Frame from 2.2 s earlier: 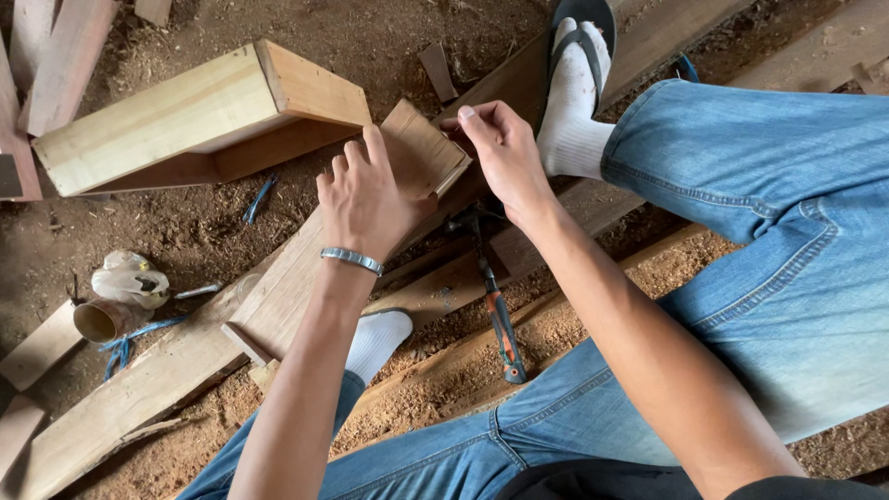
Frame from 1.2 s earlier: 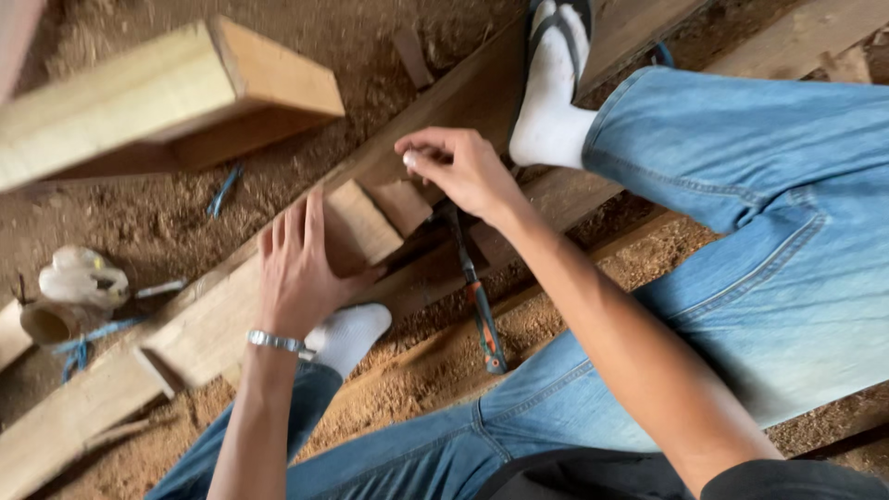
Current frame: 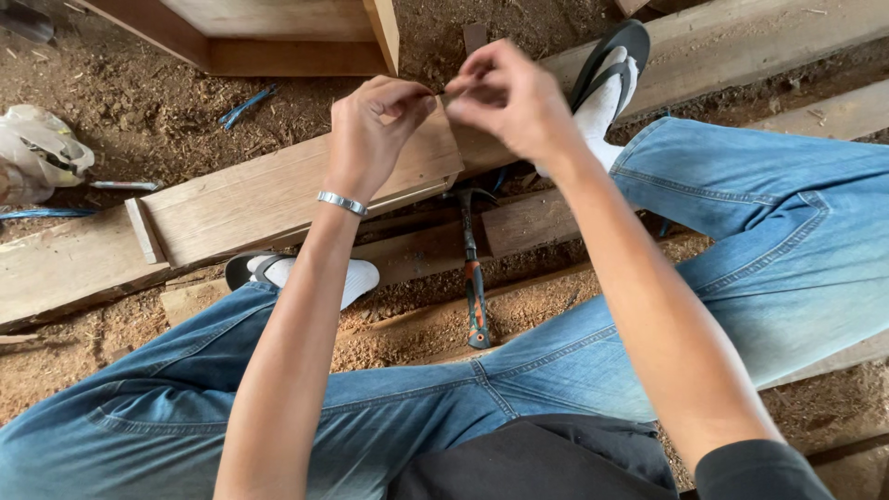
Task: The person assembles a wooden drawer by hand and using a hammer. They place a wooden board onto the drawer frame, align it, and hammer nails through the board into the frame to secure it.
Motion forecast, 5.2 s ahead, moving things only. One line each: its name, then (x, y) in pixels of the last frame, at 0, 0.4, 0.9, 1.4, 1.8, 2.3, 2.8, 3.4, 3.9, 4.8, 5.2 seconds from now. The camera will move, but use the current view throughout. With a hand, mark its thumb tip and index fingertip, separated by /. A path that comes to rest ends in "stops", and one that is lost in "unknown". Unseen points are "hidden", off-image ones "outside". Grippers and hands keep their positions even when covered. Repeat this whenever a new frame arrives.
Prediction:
claw hammer with orange and black handle: (472, 264) (472, 264) (475, 266) (474, 268) (473, 268) (482, 261) (520, 210) (550, 141) (526, 170) (536, 210) (524, 198)
small metal nail: (439, 94) (437, 102) (445, 110) (442, 112) (440, 116) (443, 115) (436, 105) (442, 116) stops
left hand: (431, 103)/(431, 93) (434, 111)/(435, 101) (442, 120)/(441, 108) (441, 122)/(438, 110) (439, 124)/(435, 114) (441, 124)/(438, 112) (436, 115)/(433, 102) (442, 127)/(438, 116) (441, 129)/(436, 120) (443, 126)/(443, 113) (443, 126)/(441, 115)
right hand: (457, 110)/(468, 84) (471, 206)/(471, 214) (460, 245)/(479, 256) (462, 254)/(481, 247) (463, 251)/(470, 250) (463, 233)/(477, 239) (505, 176)/(506, 189) (534, 117)/(523, 107) (501, 135)/(494, 118) (513, 164)/(500, 162) (507, 166)/(505, 148)

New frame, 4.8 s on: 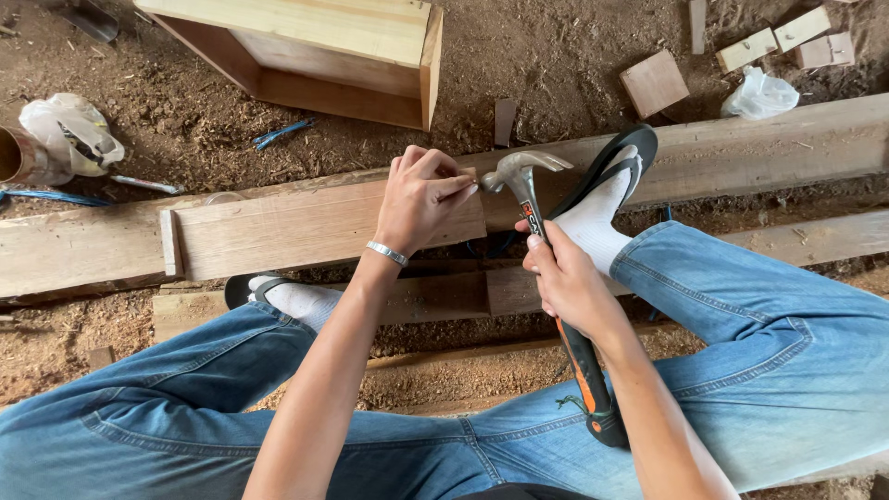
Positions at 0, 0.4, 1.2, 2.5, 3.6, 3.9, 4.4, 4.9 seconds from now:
claw hammer with orange and black handle: (553, 285) (553, 274) (542, 275) (540, 282) (524, 297) (526, 283) (543, 264) (529, 284)
left hand: (472, 190)/(473, 179) (471, 190)/(471, 180) (471, 189)/(468, 177) (469, 191)/(464, 175) (473, 182)/(473, 172) (456, 184)/(453, 175) (462, 187)/(458, 179) (469, 183)/(468, 170)
right hand: (533, 238)/(518, 232) (532, 241)/(529, 222) (515, 238)/(516, 219) (524, 231)/(508, 220) (523, 259)/(520, 268) (511, 253)/(510, 262) (539, 256)/(524, 285) (520, 270)/(515, 302)

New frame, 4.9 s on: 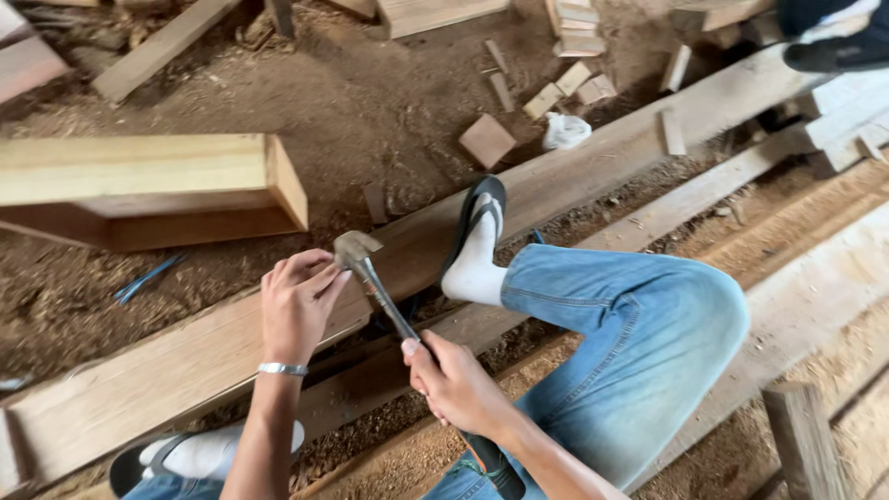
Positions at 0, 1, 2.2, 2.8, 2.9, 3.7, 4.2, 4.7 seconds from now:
claw hammer with orange and black handle: (421, 354) (452, 355) (432, 347) (443, 344) stops
flat wooden board: (195, 372) (202, 368) (197, 369) (214, 370) stops
left hand: (343, 277)/(339, 266) (347, 277)/(343, 269) (350, 278)/(344, 271) (353, 281)/(348, 276) stops
right hand: (408, 345)/(415, 375) (428, 341)/(419, 345) (409, 325)/(403, 334) (412, 328)/(414, 324) (410, 327)/(413, 327) (416, 322)/(419, 322) (421, 322)/(423, 324) (414, 324)/(418, 324)

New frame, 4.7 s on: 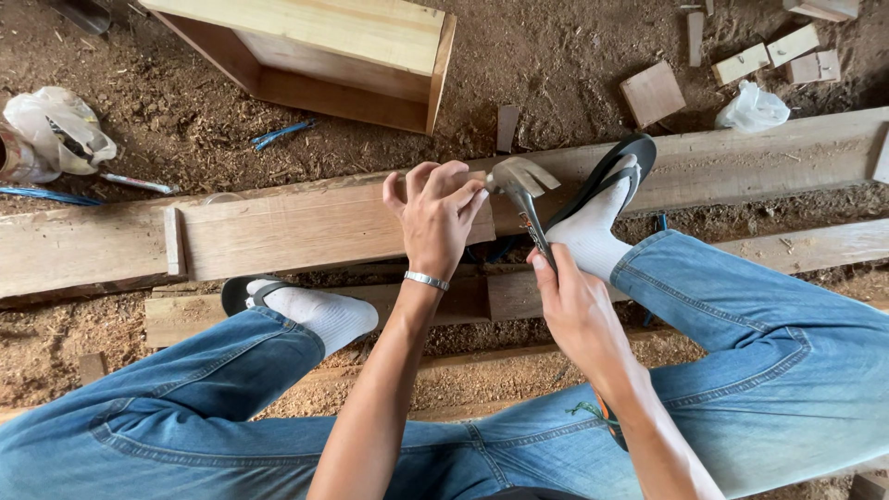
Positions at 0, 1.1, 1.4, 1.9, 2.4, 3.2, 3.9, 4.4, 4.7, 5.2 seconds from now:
claw hammer with orange and black handle: (560, 289) (555, 284) (549, 285) (560, 274) (555, 281) (517, 297) (515, 299) (556, 296) (567, 279) (551, 294)
flat wooden board: (336, 228) (331, 228) (331, 227) (333, 222) (327, 228) (329, 212) (343, 208) (324, 226) (324, 230) (331, 224)
left hand: (484, 195)/(481, 189) (481, 193)/(479, 186) (481, 195)/(478, 189) (481, 194)/(478, 185) (477, 200)/(471, 186) (486, 235)/(461, 145) (468, 245)/(448, 152) (467, 254)/(453, 161) stops
right hand: (540, 259)/(538, 260) (540, 255)/(534, 260) (531, 255)/(534, 254) (543, 249)/(544, 250) (541, 245)/(531, 253) (524, 248)/(520, 256) (513, 249)/(517, 267) (543, 256)/(526, 260) (544, 253)/(537, 254) (528, 256)/(527, 254)

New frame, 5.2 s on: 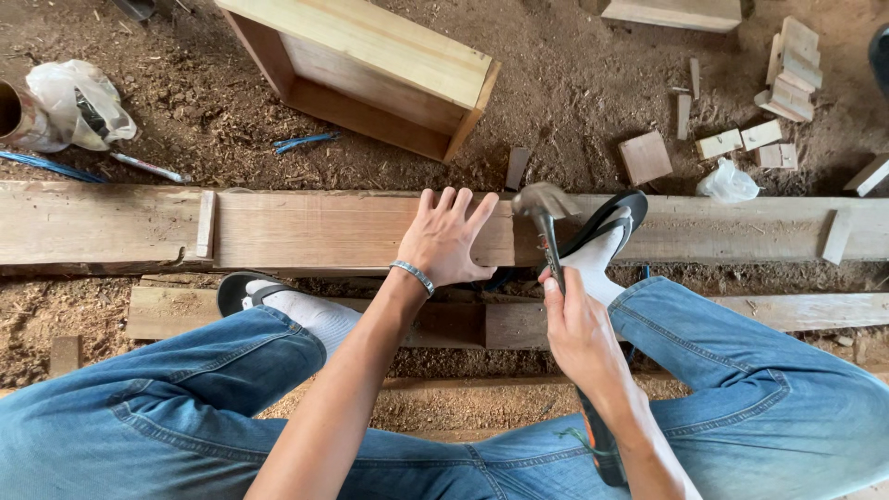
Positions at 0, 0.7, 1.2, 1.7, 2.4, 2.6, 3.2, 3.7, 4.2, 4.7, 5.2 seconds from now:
claw hammer with orange and black handle: (569, 317) (582, 292) (555, 317) (518, 344) (512, 344) (512, 343) (511, 344) (509, 335) (517, 322) (580, 312) (506, 336)
flat wooden board: (363, 231) (360, 226) (359, 235) (358, 222) (352, 230) (352, 233) (348, 230) (350, 230) (393, 221) (351, 241) (384, 226)
left hand: (490, 275)/(490, 188) (490, 271)/(490, 188) (498, 270)/(484, 189) (522, 241)/(508, 179) (504, 227)/(505, 189) (504, 226)/(508, 188) (494, 220)/(489, 178) (514, 231)/(503, 176) (489, 280)/(500, 186) (478, 275)/(476, 192) (494, 272)/(490, 184)
right hand: (553, 280)/(549, 279) (567, 266)/(564, 267) (547, 275)/(532, 284) (526, 291)/(523, 299) (510, 292)/(510, 303) (510, 291)/(512, 303) (504, 289)/(496, 295) (506, 285)/(503, 286) (519, 273)/(510, 282) (575, 297)/(559, 289) (510, 288)/(511, 299)

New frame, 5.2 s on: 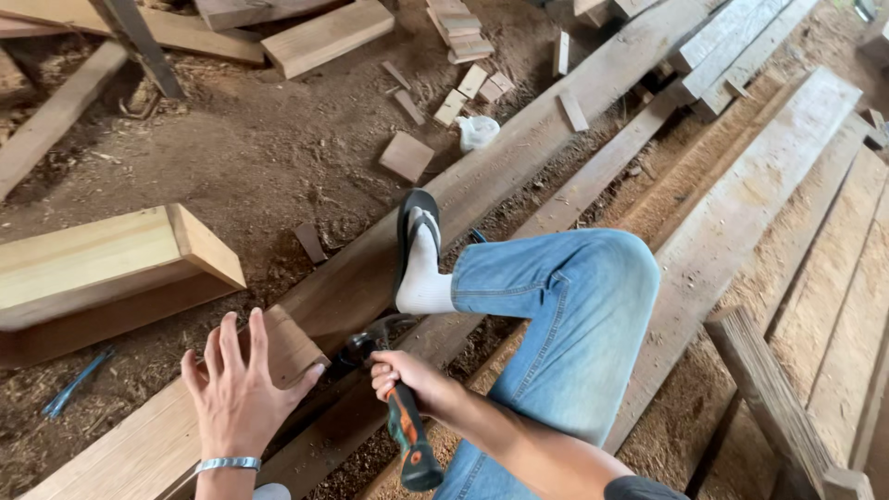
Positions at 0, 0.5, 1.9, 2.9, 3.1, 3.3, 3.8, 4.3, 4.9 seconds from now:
claw hammer with orange and black handle: (396, 393) (392, 373) (380, 380) (370, 396) (377, 383) (378, 376) (375, 391) (388, 381) (375, 383)
flat wooden board: (174, 431) (140, 468) (156, 466) (148, 472) (145, 468) (151, 464) (147, 472) (152, 466) (148, 480)
left hand: (319, 370)/(252, 310) (312, 380)/(236, 324) (322, 374)/(241, 331) (316, 367)/(241, 334) (318, 374)/(237, 334) (320, 374)/(237, 334) (320, 374)/(240, 337) (319, 375)/(237, 332) (323, 371)/(238, 327)
right hand: (368, 354)/(377, 361) (358, 360)/(344, 355) (350, 371)/(342, 353) (354, 401)/(339, 366) (355, 388)/(344, 355) (348, 372)/(336, 339) (354, 392)/(342, 359) (360, 377)/(354, 347) (350, 379)/(342, 377)

